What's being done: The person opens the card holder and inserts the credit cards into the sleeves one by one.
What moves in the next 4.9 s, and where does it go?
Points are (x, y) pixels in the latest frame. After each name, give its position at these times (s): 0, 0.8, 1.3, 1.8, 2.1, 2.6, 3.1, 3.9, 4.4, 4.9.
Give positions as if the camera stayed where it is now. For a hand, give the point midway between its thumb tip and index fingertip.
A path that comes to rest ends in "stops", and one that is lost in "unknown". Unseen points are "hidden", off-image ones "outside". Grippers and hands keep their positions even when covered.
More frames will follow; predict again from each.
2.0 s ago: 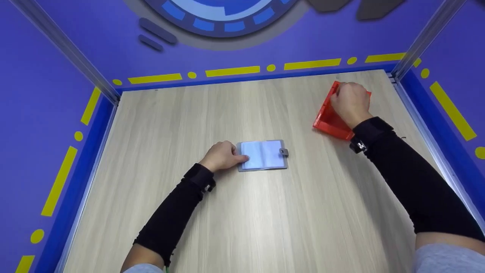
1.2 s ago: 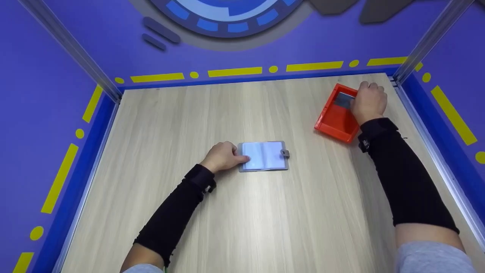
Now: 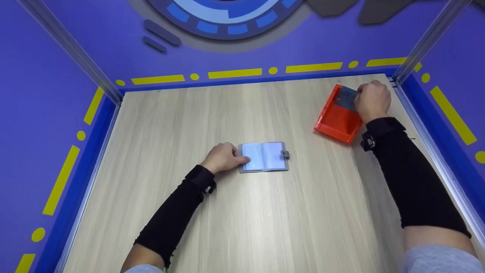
teal credit card: (348, 99) (321, 95) (285, 129) (273, 151) (272, 154) (270, 154) (267, 154) (262, 154) (261, 155) (258, 156)
right hand: (361, 96) (332, 99) (294, 133) (286, 154) (283, 156) (283, 156) (279, 158) (276, 158) (273, 161) (269, 161)

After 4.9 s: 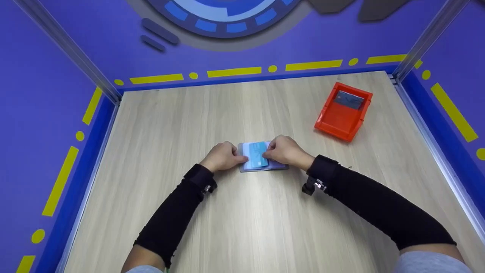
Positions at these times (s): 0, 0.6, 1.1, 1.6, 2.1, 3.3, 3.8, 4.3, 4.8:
right hand: (270, 160) (270, 160) (267, 160) (266, 160) (280, 142) (281, 148) (282, 146) (275, 144) (268, 142)

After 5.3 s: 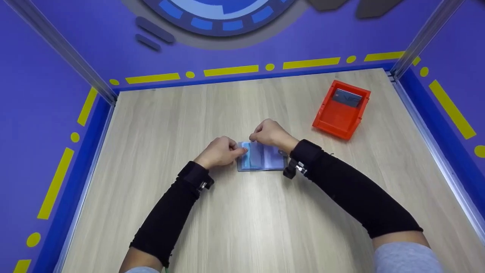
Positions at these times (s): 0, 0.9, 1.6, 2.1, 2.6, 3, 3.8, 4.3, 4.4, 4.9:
teal credit card: (347, 98) (347, 98) (347, 98) (347, 98) (347, 98) (345, 98) (345, 97) (347, 94) (348, 94) (341, 88)
right hand: (256, 144) (260, 142) (279, 135) (305, 106) (345, 92) (358, 92) (363, 92) (365, 93) (364, 93) (355, 92)

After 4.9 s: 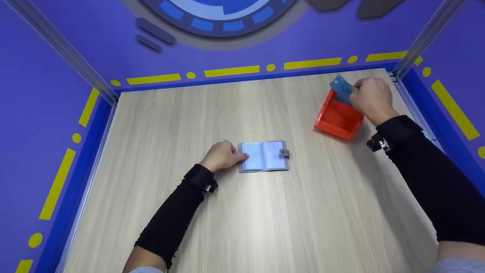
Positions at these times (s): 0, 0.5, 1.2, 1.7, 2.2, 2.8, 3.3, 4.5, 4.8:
teal credit card: (343, 89) (300, 106) (273, 150) (272, 150) (271, 151) (271, 152) (267, 152) (261, 154) (259, 154)
right hand: (356, 93) (312, 111) (289, 151) (288, 153) (288, 154) (288, 154) (283, 157) (276, 160) (273, 161)

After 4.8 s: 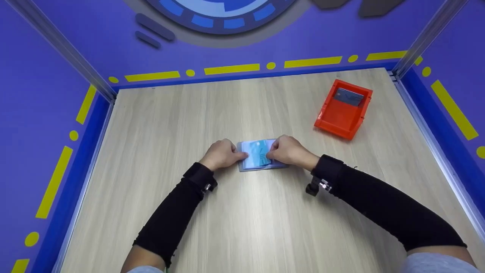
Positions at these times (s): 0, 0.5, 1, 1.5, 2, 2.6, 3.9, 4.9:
right hand: (273, 160) (271, 161) (270, 161) (266, 160) (269, 157) (284, 156) (300, 142) (260, 146)

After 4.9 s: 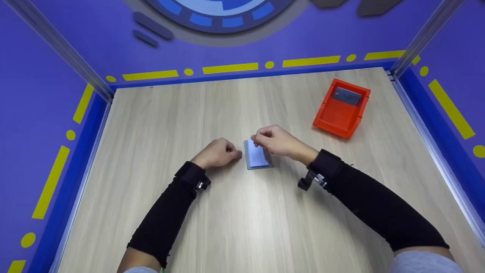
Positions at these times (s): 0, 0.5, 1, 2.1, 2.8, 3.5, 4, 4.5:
grey card holder with clear sleeves: (259, 152) (259, 152) (258, 152) (257, 153) (266, 141) (267, 140) (263, 147) (264, 151)
left hand: (238, 159) (242, 148) (247, 153) (243, 159) (245, 157) stops
right hand: (258, 145) (256, 154) (263, 162) (265, 148) (273, 135) (264, 148) (257, 158) (269, 149)

